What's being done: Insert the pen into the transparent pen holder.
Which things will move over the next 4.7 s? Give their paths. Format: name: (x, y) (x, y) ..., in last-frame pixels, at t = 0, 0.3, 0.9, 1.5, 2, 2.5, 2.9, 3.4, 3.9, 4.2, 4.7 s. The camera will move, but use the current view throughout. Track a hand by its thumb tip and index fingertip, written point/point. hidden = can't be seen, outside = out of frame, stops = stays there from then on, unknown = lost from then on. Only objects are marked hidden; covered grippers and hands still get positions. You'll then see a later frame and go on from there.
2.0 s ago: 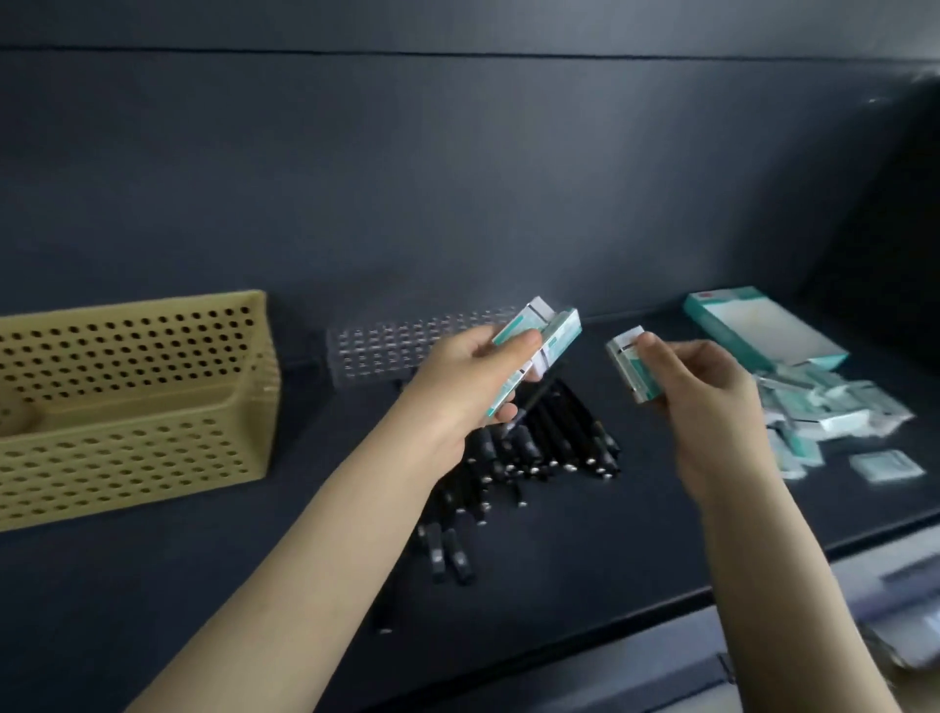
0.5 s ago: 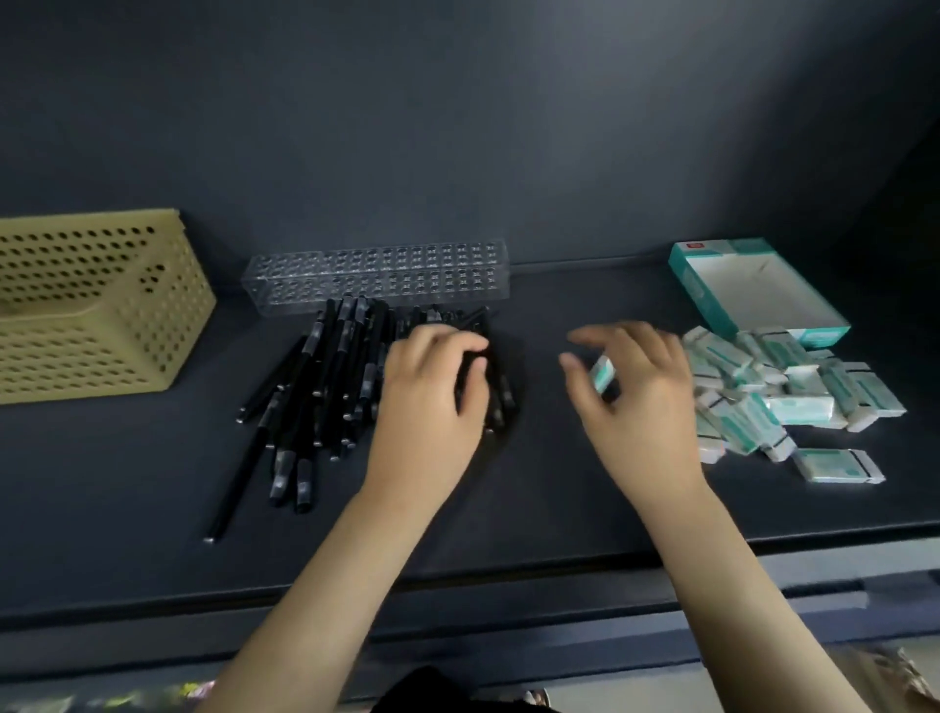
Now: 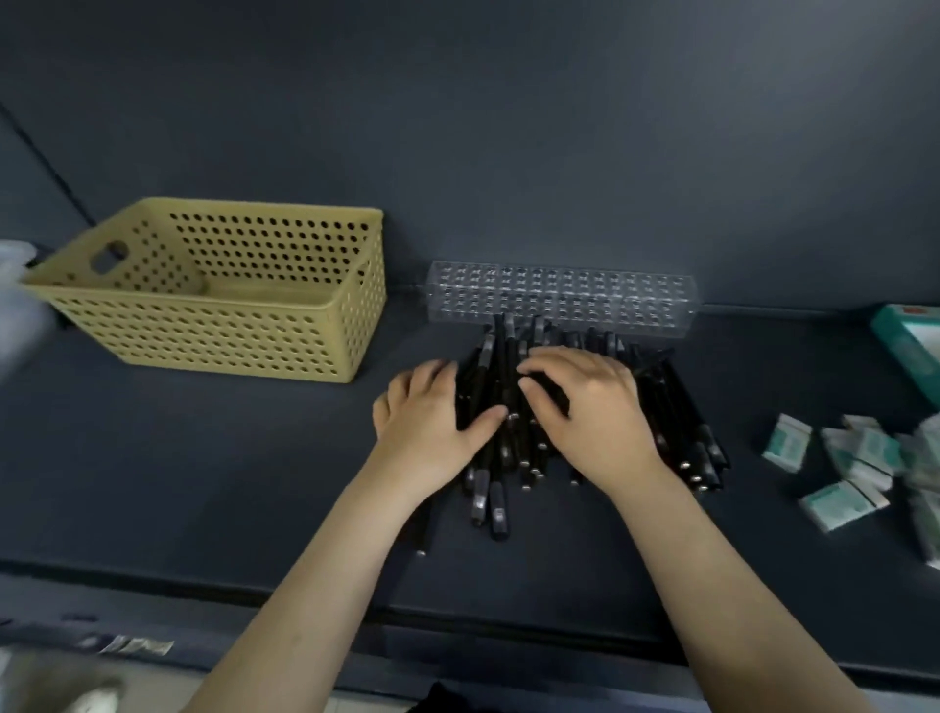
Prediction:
bunch of black pens: (473, 394) (457, 387) (453, 379) (431, 375) (414, 334) (413, 271) (393, 267) (386, 256) (392, 250) (398, 238) (397, 232)
black pen: hidden hidden hidden hidden (451, 312) (475, 202) (459, 207) (455, 213) (439, 242) (437, 236) (435, 225)
black pen: hidden hidden hidden hidden hidden hidden hidden hidden hidden (427, 249) (481, 221)
left hand: (501, 401)/(456, 353) (486, 387)/(449, 346) (463, 396)/(441, 360) (447, 369)/(407, 391) (435, 329)/(435, 352) (430, 269)/(435, 283) (406, 266)/(415, 275) (402, 260)/(411, 266) (407, 259)/(421, 269) (419, 242)/(435, 254) (432, 241)/(431, 244)
right hand: (525, 382)/(520, 371) (530, 379)/(527, 361) (546, 370)/(540, 355) (545, 356)/(540, 348) (490, 289)/(483, 271) (510, 144)/(520, 130) (481, 162)/(484, 142) (468, 173)/(474, 160) (451, 192)/(444, 187) (448, 193)/(436, 182) (525, 181)/(527, 177)

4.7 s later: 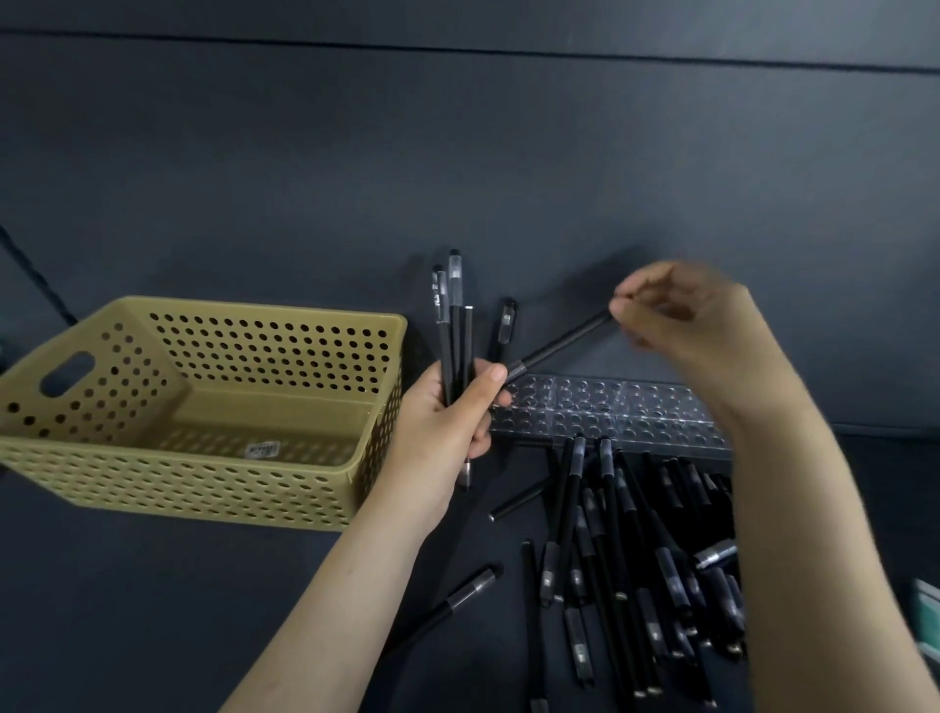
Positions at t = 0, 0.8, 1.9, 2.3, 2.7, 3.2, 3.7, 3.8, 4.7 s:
bunch of black pens: (455, 360) (459, 373) (485, 377) (490, 381) (483, 375) (478, 375) (482, 377) (482, 376) hidden
black pen: (555, 347) (570, 316) hidden hidden hidden hidden hidden hidden (511, 348)
black pen: hidden hidden (504, 344) (566, 313) (578, 320) (566, 329) (529, 346) stops
left hand: (498, 371)/(496, 374) (468, 369)/(484, 381) (489, 384)/(516, 401) (490, 380)/(518, 394) (479, 374)/(507, 389) (474, 372)/(491, 399) (479, 374)/(499, 398) (478, 374)/(500, 397) (493, 402)/(509, 398)
right hand: (611, 305)/(615, 302) (574, 313)/(596, 236) (548, 305)/(540, 275) (600, 279)/(619, 258) (609, 281)/(632, 263) (591, 296)/(603, 282) (541, 334)/(540, 292) (546, 325)/(546, 285) (685, 266)/(698, 250)

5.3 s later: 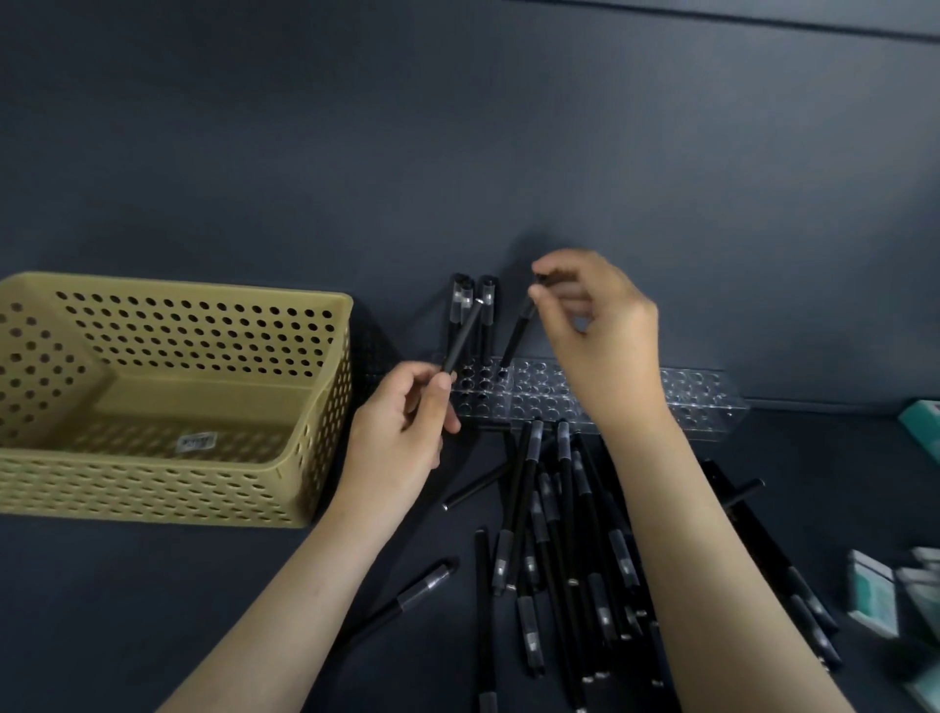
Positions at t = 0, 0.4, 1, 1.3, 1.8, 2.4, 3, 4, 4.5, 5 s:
black pen: (452, 357) (499, 338) (532, 330) (572, 306) (556, 304) (528, 329) stops
handful of black pens: hidden hidden hidden hidden hidden hidden (404, 564) (508, 518) (496, 502) (492, 513)
left hand: (440, 376)/(456, 378) (487, 365)/(497, 334) (471, 354)/(469, 311) (478, 403)/(488, 375) (469, 403)/(484, 381) (476, 392)/(487, 368) (436, 543)/(414, 515) (533, 536)/(484, 458) (513, 515)/(454, 484) (509, 515)/(461, 508)
right hand: (545, 284)/(540, 266) (525, 289)/(521, 273) (543, 349)/(531, 334) (553, 335)/(584, 232) (544, 309)/(588, 230) (547, 329)/(543, 256) (569, 526)/(536, 507) (636, 466)/(611, 519) (669, 448)/(624, 492) (645, 455)/(615, 478)

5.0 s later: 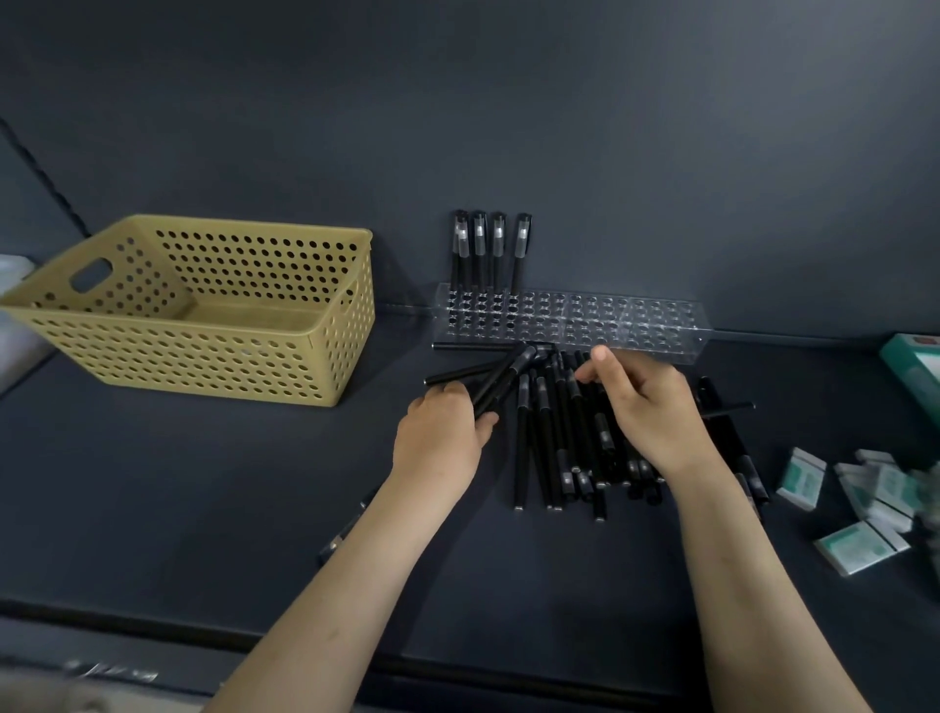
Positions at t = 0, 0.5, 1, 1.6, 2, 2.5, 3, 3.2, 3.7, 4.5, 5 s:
handful of black pens: (479, 404) (458, 398) (493, 339) (497, 319) (480, 313) (470, 315) (477, 309) (479, 304) (475, 300) (469, 311) (478, 312)
black pen: hidden hidden (555, 313) (577, 341) (574, 304) (576, 222) (541, 251) (539, 251) (530, 256) stops
black pen: hidden hidden hidden hidden hidden hidden hidden hidden (496, 305) (577, 236) (571, 247)
left hand: (491, 404)/(455, 401) (486, 383)/(475, 407) (530, 325)/(539, 338) (528, 304)/(526, 315) (506, 287)/(514, 301) (489, 289)/(502, 303) (501, 289)/(514, 305) (506, 286)/(520, 304) (500, 283)/(515, 294) (494, 282)/(508, 301) (497, 289)/(513, 293)
right hand: (599, 350)/(578, 374) (581, 351)/(572, 340) (586, 276)/(605, 257) (587, 359)/(582, 337) (563, 320)/(570, 237) (578, 223)/(614, 176) (554, 244)/(552, 199) (560, 236)/(550, 197) (565, 236)/(549, 187) (621, 192)/(640, 172) (590, 219)/(591, 193)

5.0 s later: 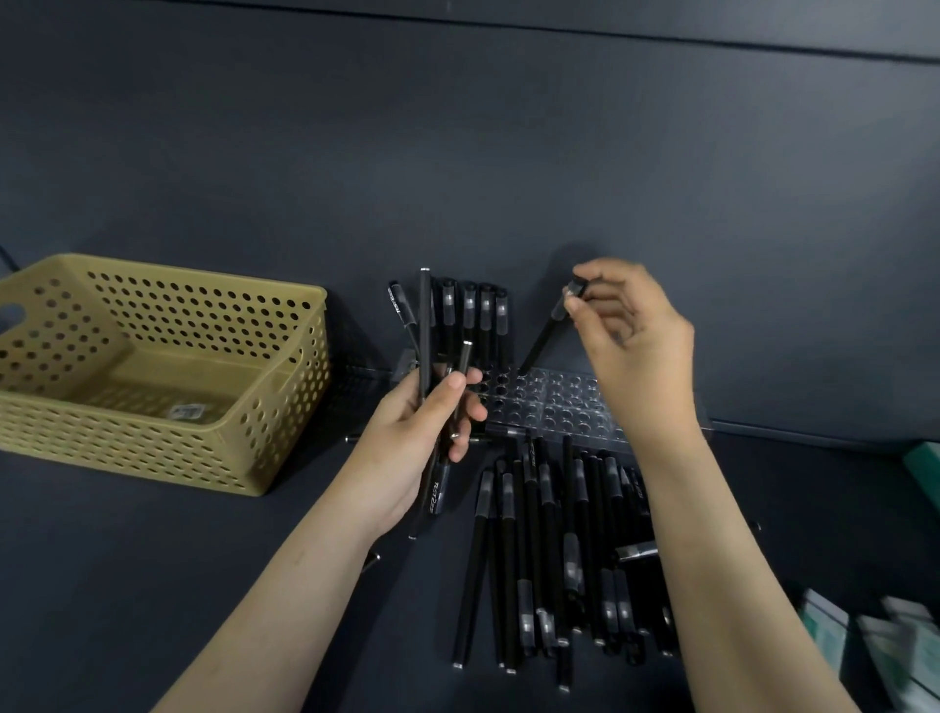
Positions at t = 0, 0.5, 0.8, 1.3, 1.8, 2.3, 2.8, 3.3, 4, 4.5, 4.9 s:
handful of black pens: (435, 400) (445, 406) (471, 421) (457, 424) (457, 421) (467, 449) (452, 440) (457, 436) (457, 435) (460, 432) (465, 420)
black pen: (551, 328) (516, 342) (519, 340) stops
black pen: hidden hidden (491, 368) (612, 318) (552, 341) (547, 338) stops
black pen: hidden (443, 352) (476, 376) (461, 361) (462, 360) (485, 387) (531, 366) (536, 336) (605, 295) (587, 319) (563, 347)
black pen: hidden hidden hidden hidden hidden hidden hidden (459, 437) (460, 435) (466, 429) (472, 417)
left hand: (459, 375)/(479, 378) (472, 385)/(497, 397) (503, 415)/(529, 426) (485, 399)/(507, 412) (482, 403)/(506, 400) (499, 424)/(519, 425) (479, 396)/(499, 397) (478, 390)/(497, 395) (477, 394)/(499, 399) (475, 400)/(502, 400) (478, 394)/(494, 382)
right hand: (572, 300)/(574, 272) (524, 314)/(510, 306) (508, 329)/(512, 323) (646, 275)/(690, 267) (561, 311)/(580, 288) (497, 345)/(496, 319) (567, 355)/(594, 345) (546, 371)/(533, 353) (583, 343)/(657, 201) (574, 342)/(611, 244) (563, 331)/(566, 286)

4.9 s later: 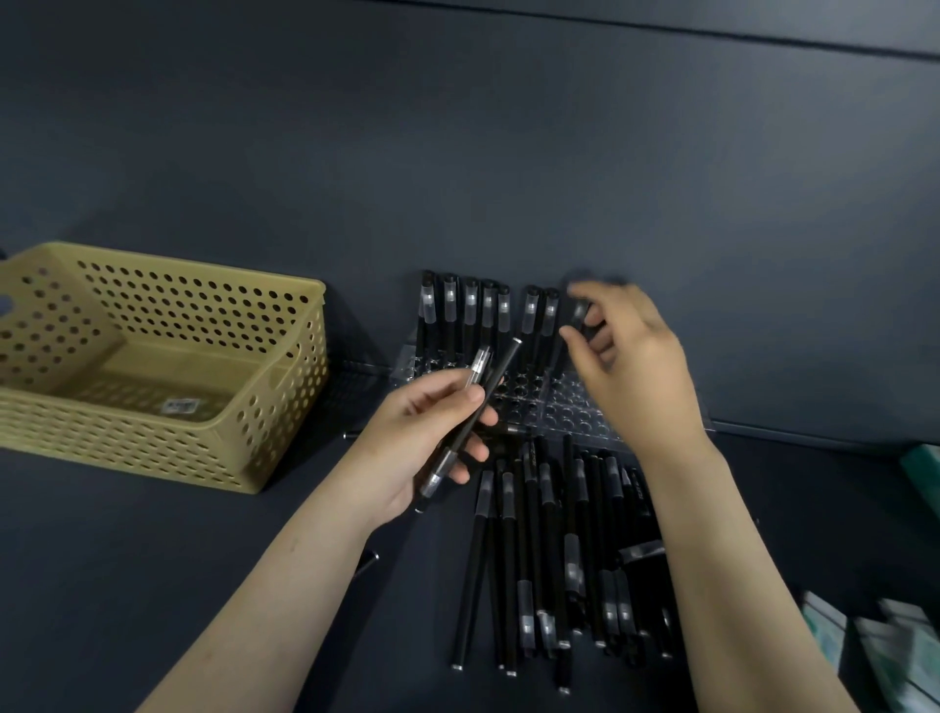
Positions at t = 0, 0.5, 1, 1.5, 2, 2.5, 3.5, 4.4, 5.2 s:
black pen: (473, 416) (482, 412) (521, 412) (592, 327) (604, 321) (583, 343) stops
black pen: hidden hidden (443, 436) (440, 422) (449, 421) (455, 419) (652, 329) (610, 346) (601, 360)
left hand: (480, 393)/(496, 380) (487, 392)/(493, 389) (481, 399)/(479, 397) (453, 366)/(486, 374) (462, 380)/(472, 383) (459, 390)/(477, 385) (493, 433)/(500, 397) (488, 428)/(500, 401) (376, 556)/(379, 543)
right hand: (566, 329)/(570, 283) (532, 365)/(528, 356) (513, 416)/(511, 408) (591, 321)/(625, 204) (598, 321)/(629, 242) (595, 317)/(596, 291) (703, 299)/(724, 289) (629, 329)/(634, 297) (542, 503)/(528, 492)

